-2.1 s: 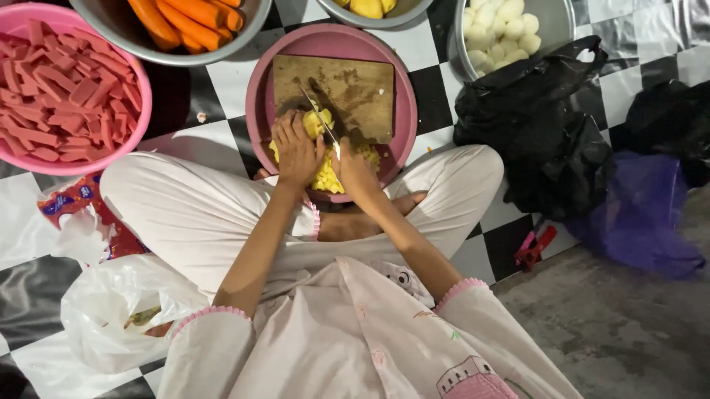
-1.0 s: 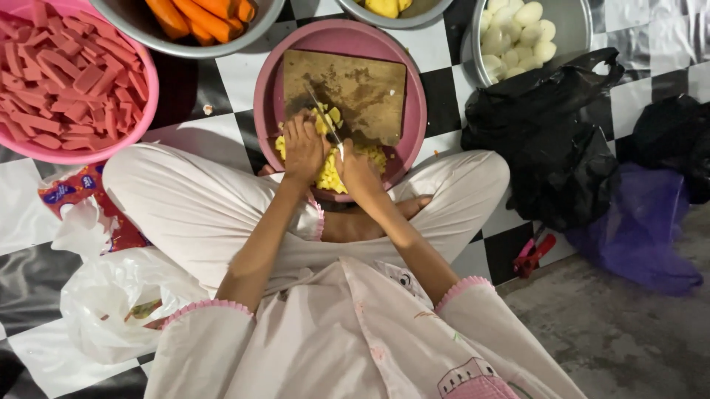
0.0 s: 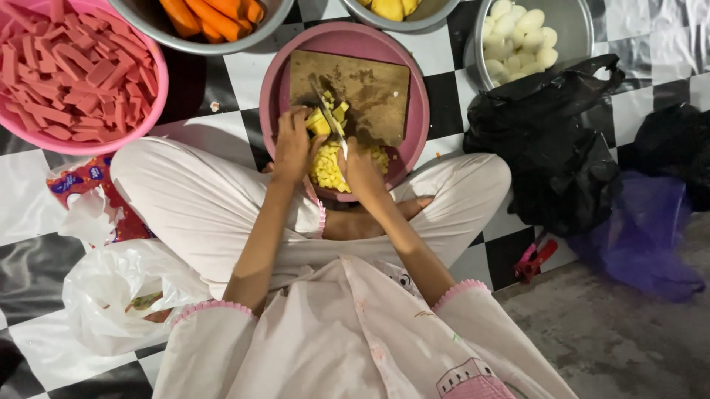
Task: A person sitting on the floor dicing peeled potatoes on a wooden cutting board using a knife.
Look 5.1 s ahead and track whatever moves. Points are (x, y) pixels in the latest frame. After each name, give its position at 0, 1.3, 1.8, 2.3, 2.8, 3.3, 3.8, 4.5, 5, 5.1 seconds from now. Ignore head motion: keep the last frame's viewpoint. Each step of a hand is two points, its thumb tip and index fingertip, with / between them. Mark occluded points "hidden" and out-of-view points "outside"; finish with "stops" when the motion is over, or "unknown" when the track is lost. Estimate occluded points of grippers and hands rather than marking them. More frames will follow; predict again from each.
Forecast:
white-handled kitchen knife: (332, 119) (328, 127) (322, 122) (323, 122) (316, 126) (331, 112) (319, 112) (325, 113) (312, 115) (306, 115)
left hand: (329, 136)/(310, 109) (318, 127)/(312, 117) (320, 127)/(313, 122) (310, 124)/(302, 118) (304, 128)/(303, 123) (310, 117)/(307, 112) (310, 116)/(304, 111) (303, 130)/(292, 121) (298, 133)/(296, 125) (299, 135)/(301, 131)
right hand: (335, 153)/(346, 143) (333, 160)/(343, 154) (330, 152)/(342, 144) (329, 157)/(341, 144) (327, 159)/(335, 148) (329, 147)/(342, 138) (322, 143)/(332, 133) (327, 147)/(339, 139) (316, 147)/(327, 138) (313, 146)/(324, 136)

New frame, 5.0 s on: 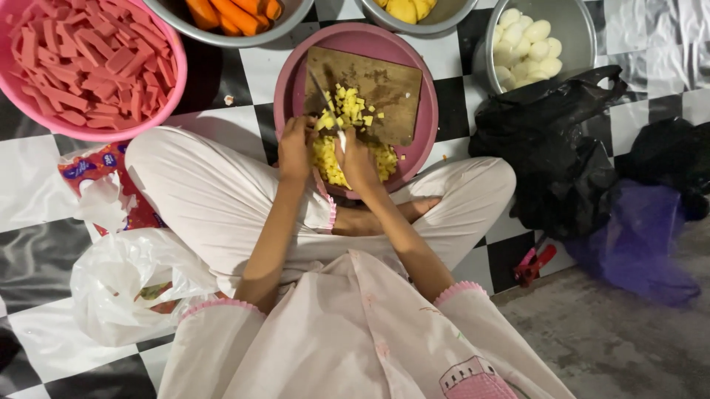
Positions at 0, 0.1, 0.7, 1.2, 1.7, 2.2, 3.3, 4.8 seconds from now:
white-handled kitchen knife: (330, 111) (323, 111) (319, 107) (325, 105) (377, 125) (383, 157) (437, 138) (450, 138)
left hand: (313, 129)/(312, 120) (314, 131)/(316, 127) (312, 131)/(307, 124) (313, 131)/(308, 127) (378, 156)/(389, 132) (386, 178)/(385, 156) (410, 180)/(416, 166) (407, 148)/(426, 132)
right hand: (332, 142)/(343, 134) (329, 142)/(339, 133) (322, 135)/(334, 124) (326, 138)/(336, 131) (376, 157)/(380, 155) (383, 187)/(388, 168) (428, 166)/(426, 174) (438, 161)/(434, 172)

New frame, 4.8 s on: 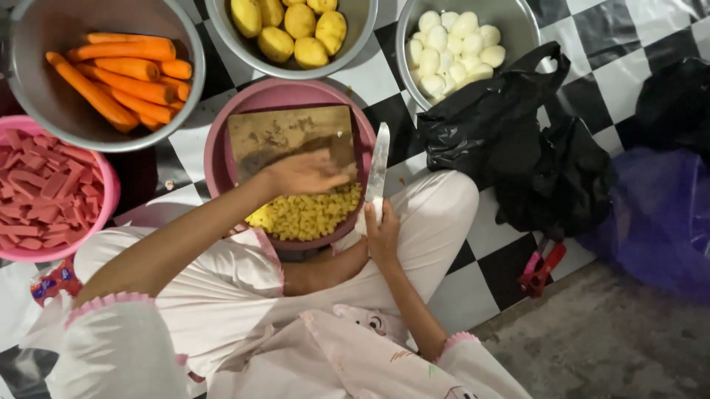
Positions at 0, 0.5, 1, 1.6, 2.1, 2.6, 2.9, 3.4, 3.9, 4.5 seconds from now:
white-handled kitchen knife: (377, 174) (372, 173) (369, 164) (279, 178) (274, 186) (274, 181) (271, 182) (277, 186) (274, 181) (270, 186)
peeled yellow potato: (246, 16) (262, 30) (275, 43) (259, 181) (254, 181) (247, 180) (249, 184) (246, 182) (244, 177) (246, 183)
right hand: (368, 202)/(370, 211) (365, 199)/(364, 200) (362, 190)/(362, 196) (286, 211)/(298, 195) (288, 220)/(298, 204) (290, 210)/(298, 197) (285, 214)/(296, 200) (291, 219)/(302, 205) (290, 208)/(298, 199) (285, 219)/(296, 204)

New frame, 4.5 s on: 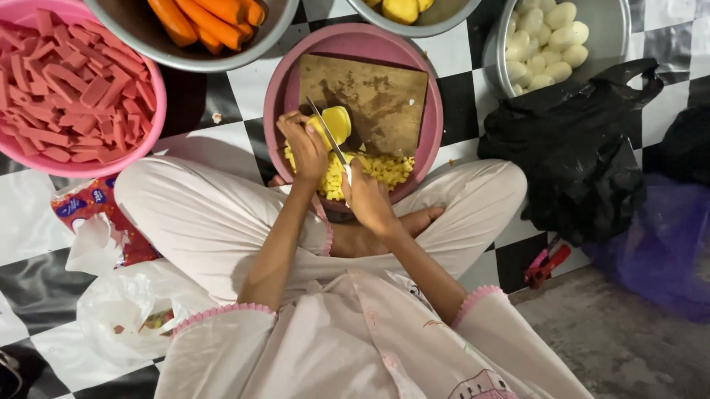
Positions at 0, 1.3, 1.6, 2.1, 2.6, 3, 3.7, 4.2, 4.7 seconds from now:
white-handled kitchen knife: (332, 139) (331, 136) (328, 132) (318, 130) (342, 128) (339, 132) (348, 136) (346, 135) (337, 123)
left hand: (307, 125)/(308, 123) (306, 120)/(305, 123) (305, 119)/(304, 121) (309, 120)/(308, 123) (330, 127)/(318, 118) (329, 128)/(316, 112) (326, 127)/(315, 113) stops
right hand: (343, 177)/(353, 163) (337, 173)/(346, 162) (336, 169)/(345, 164) (329, 163)/(337, 158) (343, 160)/(355, 147) (342, 166)/(353, 151) (352, 173)/(359, 157) (349, 170)/(358, 155) (340, 160)/(351, 145)

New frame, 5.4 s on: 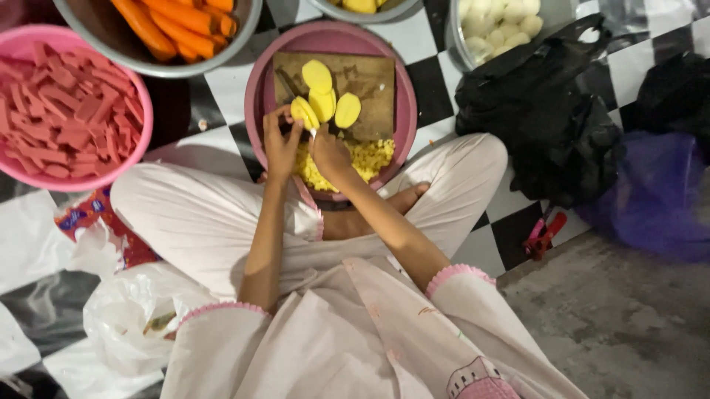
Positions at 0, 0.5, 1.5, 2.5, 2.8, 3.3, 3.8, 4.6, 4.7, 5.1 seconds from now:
white-handled kitchen knife: (301, 109) (312, 122) (312, 125) (321, 137) (309, 140) (309, 136) (307, 128) (302, 112) (299, 114) (312, 115)
peeled yellow potato: (302, 113) (296, 118) (298, 116) (279, 128) (288, 133) (292, 122) stops
left hand: (303, 125)/(289, 112) (307, 127)/(289, 111) (298, 120)/(286, 111) (293, 128)/(267, 114) (288, 130)/(273, 115) (291, 117)/(280, 109) (294, 111)/(285, 107) stops
right hand: (310, 144)/(322, 137) (316, 147)/(330, 138) (320, 156)/(329, 142) (325, 165)/(336, 150) (317, 165)/(327, 156) (317, 164)/(326, 153) (317, 160)/(323, 150) (305, 144)/(313, 140) (303, 145)/(311, 145) (315, 142)/(325, 137)

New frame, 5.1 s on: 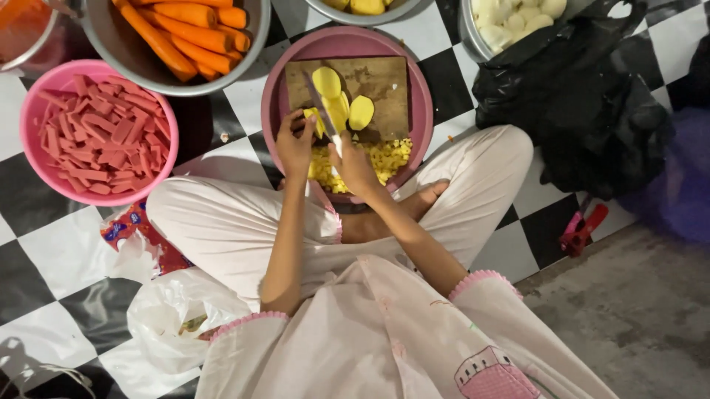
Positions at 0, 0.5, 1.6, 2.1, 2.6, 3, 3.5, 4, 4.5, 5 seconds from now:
white-handled kitchen knife: (326, 117) (340, 129) (327, 134) (327, 135) (323, 130) (316, 120) (315, 124) (314, 124) (312, 127) (309, 121)
left hand: (312, 114)/(301, 112) (304, 123)/(292, 118) (306, 129)/(297, 111) (302, 127)/(294, 112) stops
right hand: (331, 144)/(341, 139) (346, 162)/(357, 149) (338, 165)/(348, 150) (338, 164)/(347, 151) (331, 159)/(343, 149) (327, 151)/(336, 137) (329, 152)/(338, 139) (322, 146)/(332, 140) (323, 155)/(333, 143) (318, 150)/(329, 138)

